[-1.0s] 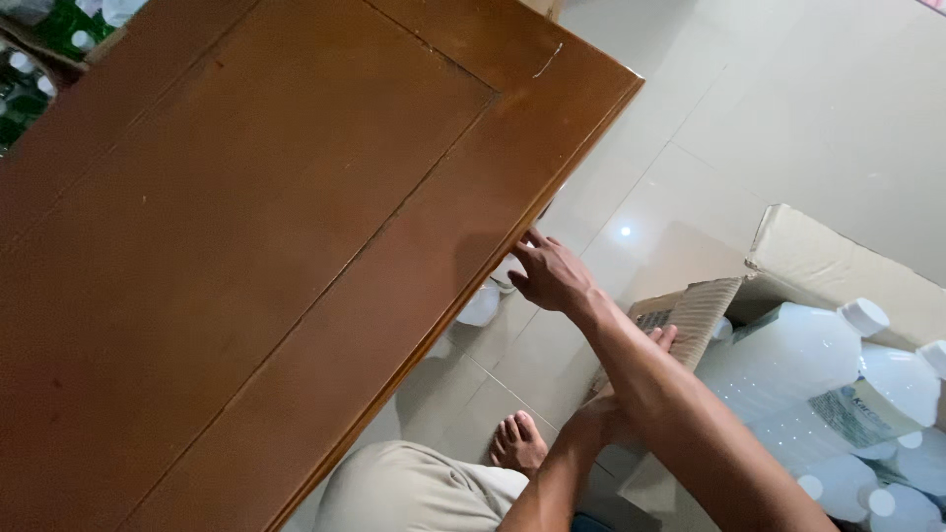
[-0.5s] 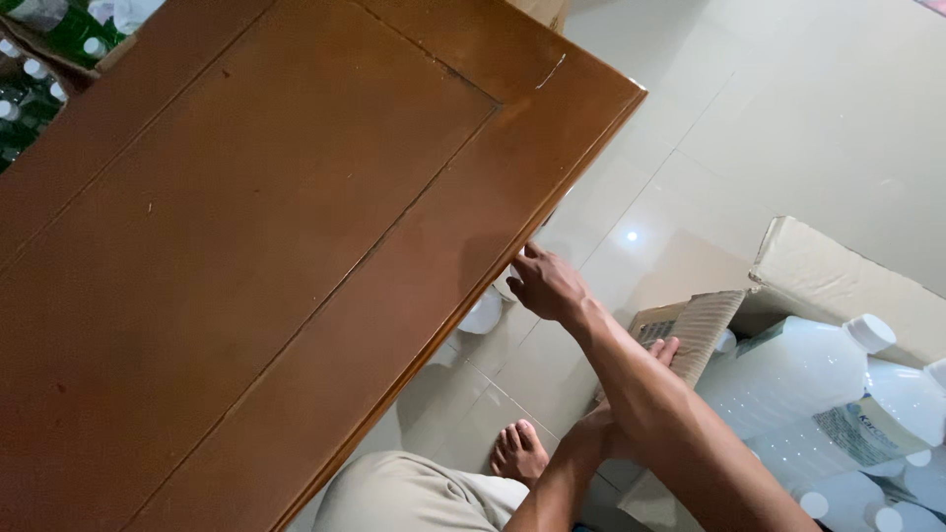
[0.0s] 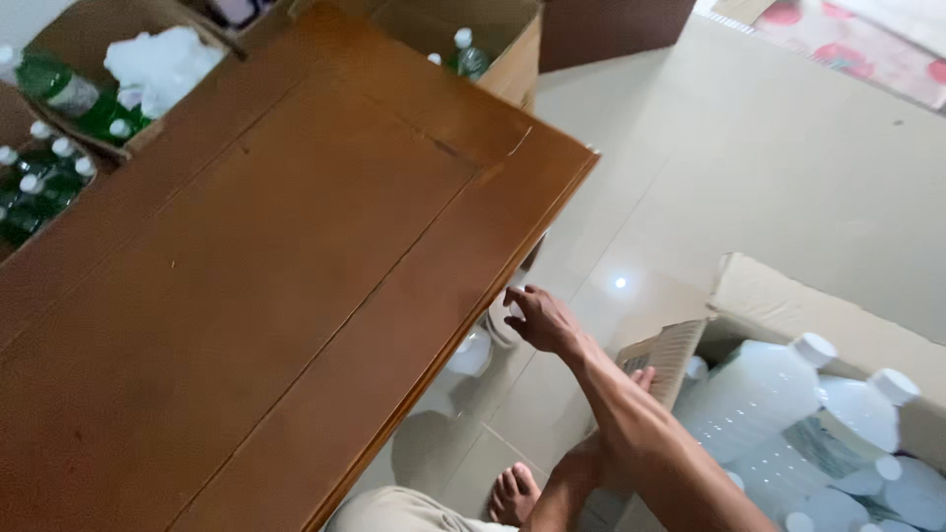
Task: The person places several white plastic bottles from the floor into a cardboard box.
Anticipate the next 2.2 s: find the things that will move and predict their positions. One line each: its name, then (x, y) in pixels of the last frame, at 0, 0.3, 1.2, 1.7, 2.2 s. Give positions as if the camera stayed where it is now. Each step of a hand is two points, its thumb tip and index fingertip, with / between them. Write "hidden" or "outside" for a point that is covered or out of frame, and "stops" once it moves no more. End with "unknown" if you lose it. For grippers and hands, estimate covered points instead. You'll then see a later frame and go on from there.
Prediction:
white plastic bottle with green label: (503, 322) (538, 333) (922, 478) outside outside
left hand: (517, 468)/(517, 469) (675, 451)/(658, 377) (659, 419)/(648, 358) (762, 473)/(730, 396) (761, 472)/(724, 403)
right hand: (506, 318)/(507, 304) (534, 319)/(536, 306) outside outside outside

